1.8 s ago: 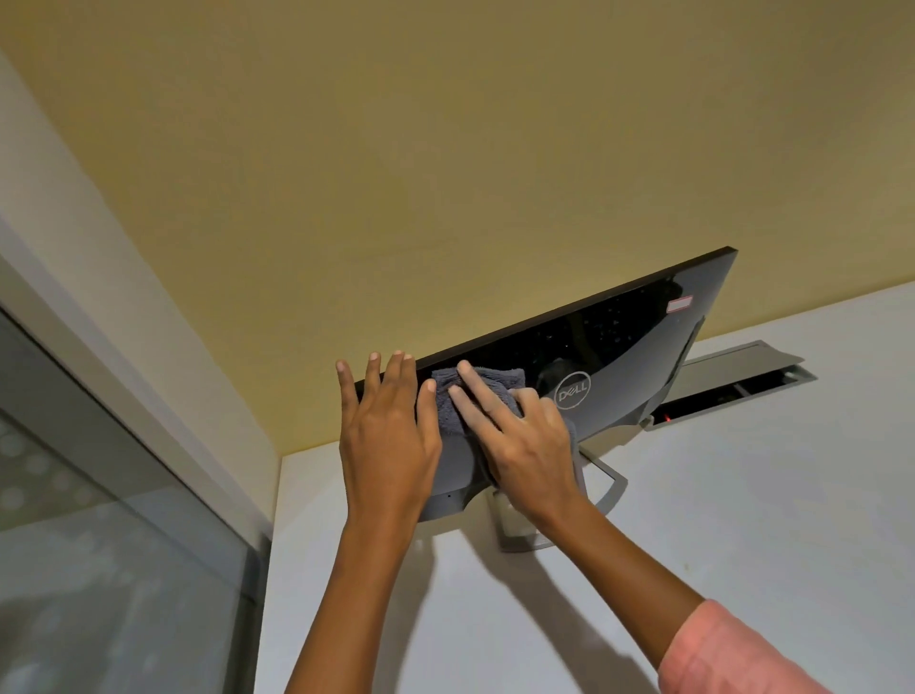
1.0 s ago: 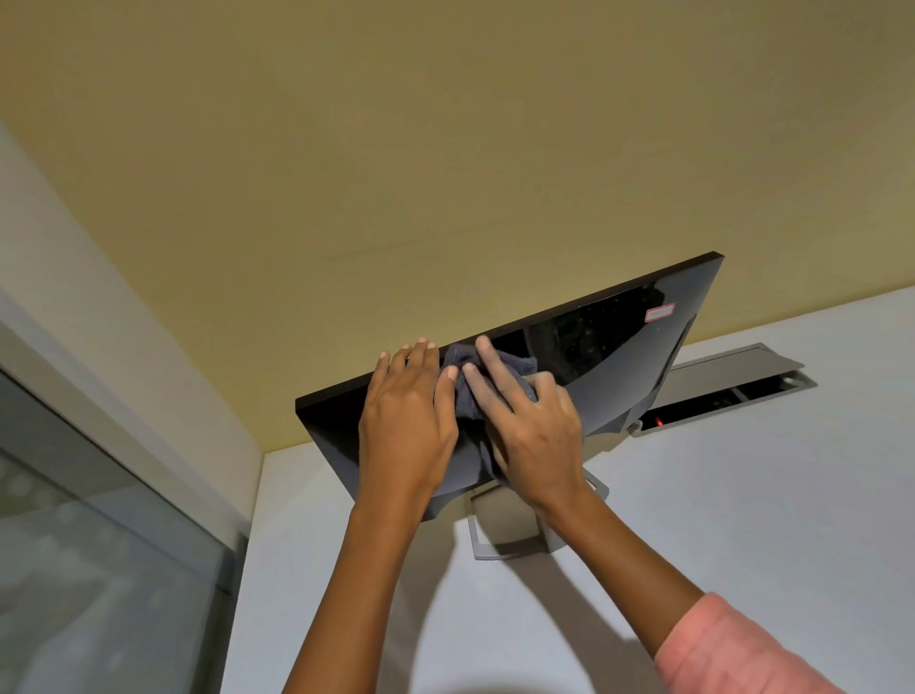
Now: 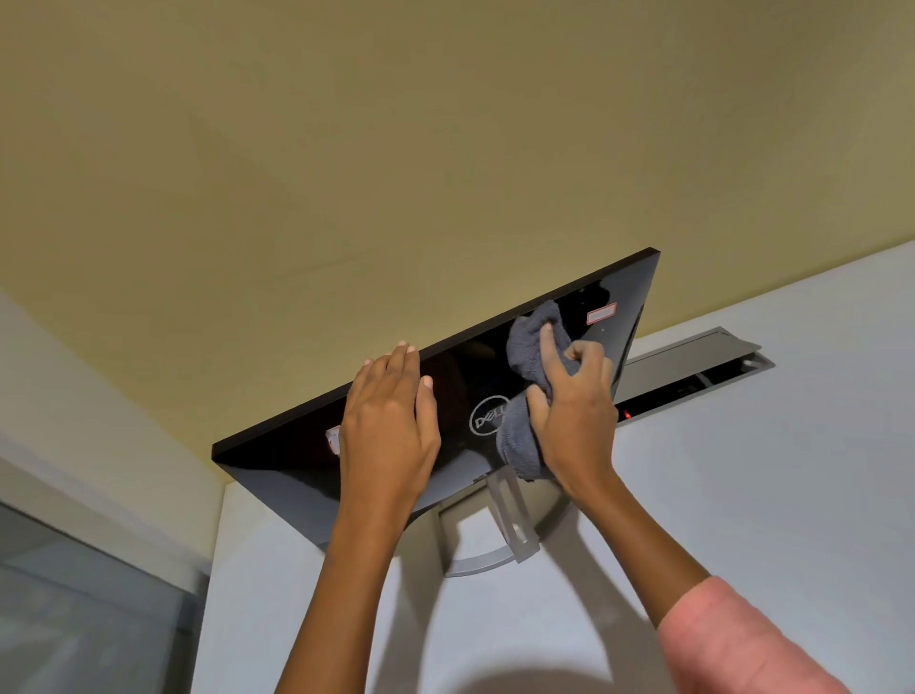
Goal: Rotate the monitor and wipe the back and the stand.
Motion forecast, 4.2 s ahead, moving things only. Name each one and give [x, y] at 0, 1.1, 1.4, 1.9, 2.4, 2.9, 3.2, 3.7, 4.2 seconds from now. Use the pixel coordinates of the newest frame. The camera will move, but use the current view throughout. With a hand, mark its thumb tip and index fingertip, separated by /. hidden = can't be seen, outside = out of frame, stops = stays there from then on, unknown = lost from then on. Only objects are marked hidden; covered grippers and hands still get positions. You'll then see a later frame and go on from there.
blue-grey cleaning cloth: [535, 381] [512, 374] [560, 351] [524, 346] [526, 387] [601, 315] [522, 380] [587, 319] [567, 320]
left hand: [416, 379]/[406, 351] [451, 374]/[444, 335] [456, 369]/[446, 334] [464, 366]/[456, 331] [483, 361]/[470, 325] [476, 358]/[476, 320] [472, 360]/[475, 323] [478, 354]/[481, 321] [485, 339]/[479, 321]
right hand: [535, 388]/[549, 329] [519, 380]/[488, 359] [577, 370]/[571, 309] [556, 355]/[513, 311] [541, 410]/[523, 353] [606, 331]/[616, 271] [516, 402]/[488, 382] [593, 342]/[605, 286] [582, 331]/[585, 277]

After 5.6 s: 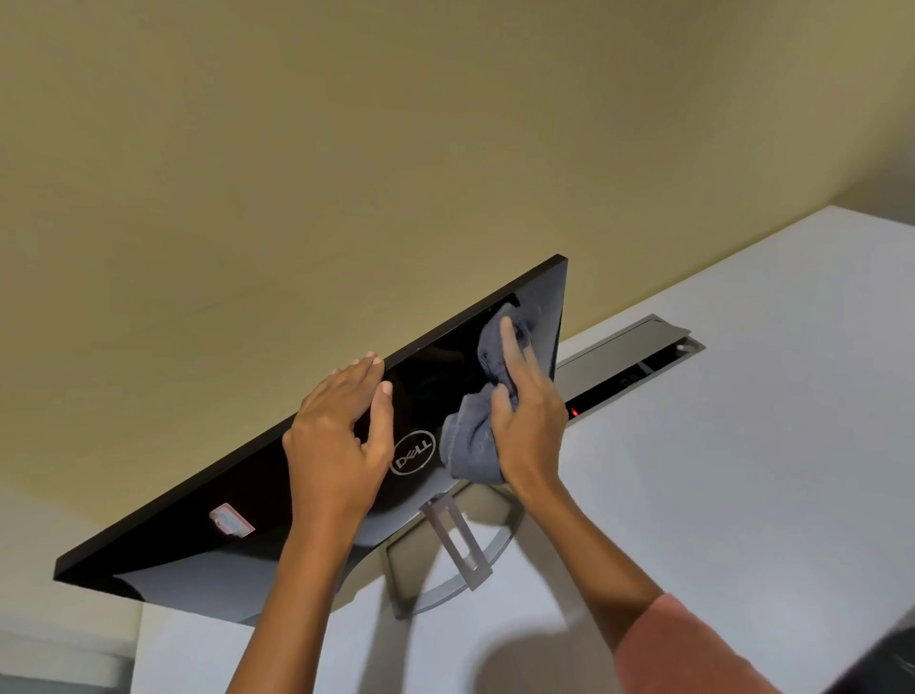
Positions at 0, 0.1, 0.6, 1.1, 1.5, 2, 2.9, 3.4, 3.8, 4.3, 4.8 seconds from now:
blue-grey cleaning cloth: [492, 399] [492, 379] [523, 415] [488, 407] [525, 400] [471, 381] [435, 402] [420, 488] [425, 395] [442, 437] [360, 493]
left hand: [380, 387]/[379, 360] [380, 387]/[378, 359] [382, 387]/[380, 358] [379, 389]/[379, 360] [379, 386]/[379, 360] [378, 387]/[381, 360] [373, 401]/[375, 363] [303, 441]/[306, 404] [197, 501]/[195, 459] [121, 553]/[119, 506] [114, 557]/[114, 511]
right hand: [504, 383]/[516, 317] [518, 360]/[520, 296] [540, 391]/[563, 355] [512, 387]/[526, 325] [544, 381]/[561, 330] [491, 370]/[490, 299] [465, 425]/[431, 351] [435, 515]/[391, 451] [456, 420]/[403, 349] [473, 440]/[410, 415] [389, 498]/[326, 500]

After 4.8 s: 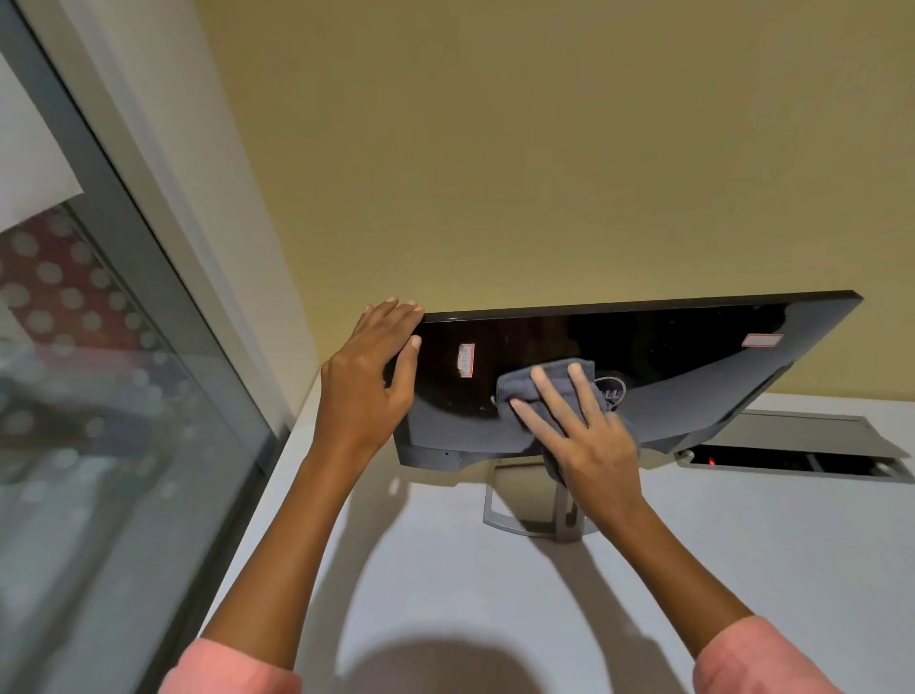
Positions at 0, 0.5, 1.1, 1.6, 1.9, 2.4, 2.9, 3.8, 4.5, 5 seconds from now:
blue-grey cleaning cloth: [550, 402] [584, 363] [585, 393] [548, 409] [534, 354] [522, 386] [484, 385] [500, 406] [461, 413] [466, 390]
left hand: [409, 338]/[417, 309] [411, 334]/[421, 310] [408, 337]/[418, 310] [384, 325]/[399, 311] [379, 320]/[392, 305] [360, 323]/[395, 314] [317, 316]/[388, 296] [308, 316]/[385, 301] [309, 311]/[385, 303] [318, 315]/[382, 297]
right hand: [569, 420]/[525, 391] [605, 378]/[555, 345] [586, 401]/[543, 377] [551, 418]/[506, 400] [533, 362]/[487, 341] [518, 395]/[476, 379] [469, 404]/[428, 385] [475, 424]/[439, 403] [435, 436]/[401, 415] [432, 409]/[401, 389]

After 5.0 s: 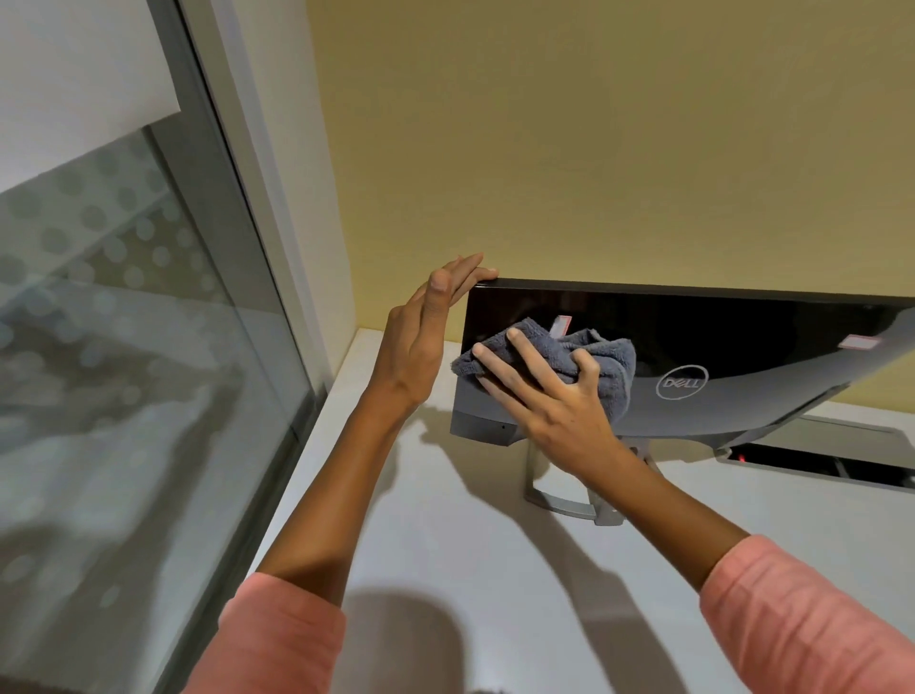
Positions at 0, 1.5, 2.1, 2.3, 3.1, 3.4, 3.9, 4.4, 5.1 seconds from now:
blue-grey cleaning cloth: [555, 366] [538, 392] [585, 406] [546, 389] [587, 391] [618, 425] [661, 368] [685, 425] [683, 419]
left hand: [437, 272]/[485, 261] [482, 323]/[497, 274] [487, 325]/[500, 276] [486, 324]/[499, 277] [499, 320]/[501, 276] [494, 322]/[501, 274] [481, 326]/[498, 272] [562, 322]/[536, 276] [676, 331]/[654, 279]
right hand: [515, 382]/[485, 359] [487, 404]/[466, 385] [543, 413]/[515, 391] [498, 407]/[472, 390] [556, 414]/[520, 396] [594, 466]/[567, 451] [633, 381]/[591, 361] [660, 457]/[622, 435] [665, 444]/[640, 418]

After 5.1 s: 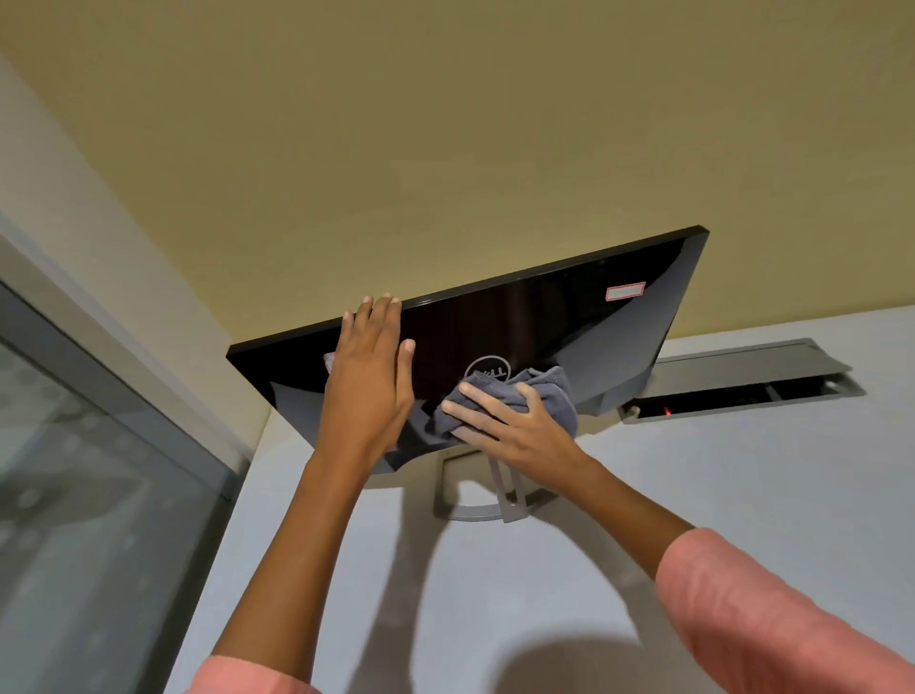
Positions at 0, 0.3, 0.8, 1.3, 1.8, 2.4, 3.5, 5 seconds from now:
blue-grey cleaning cloth: [512, 403] [582, 350] [563, 393] [646, 325] [565, 414] [572, 441] [539, 441] [478, 512]
left hand: [408, 339]/[391, 296] [446, 332]/[426, 289] [498, 315]/[484, 275] [551, 299]/[541, 256] [553, 300]/[544, 260] [555, 304]/[543, 261] [389, 335]/[370, 298] [271, 366]/[273, 327]
right hand: [506, 431]/[467, 415] [590, 370]/[545, 343] [554, 422]/[530, 382] [651, 324]/[688, 273] [573, 391]/[618, 364] [589, 422]/[611, 406] [552, 437]/[569, 432] [489, 486]/[498, 474]

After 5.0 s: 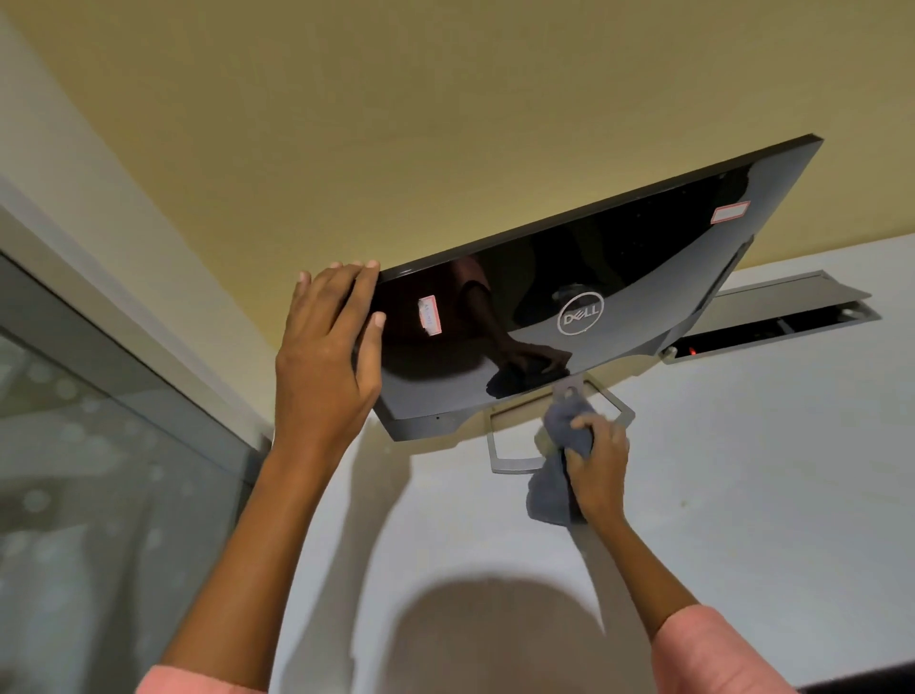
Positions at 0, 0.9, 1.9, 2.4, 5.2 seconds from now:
blue-grey cleaning cloth: [559, 461] [440, 490] [436, 445] [467, 418] [536, 468]
left hand: [366, 310]/[364, 263] [333, 331]/[328, 281] [346, 330]/[330, 278] [350, 326]/[330, 277] [401, 321]/[345, 273]
right hand: [568, 433]/[575, 420] [448, 447]/[456, 433] [413, 462]/[396, 442] [452, 423]/[431, 405] [561, 431]/[577, 415]

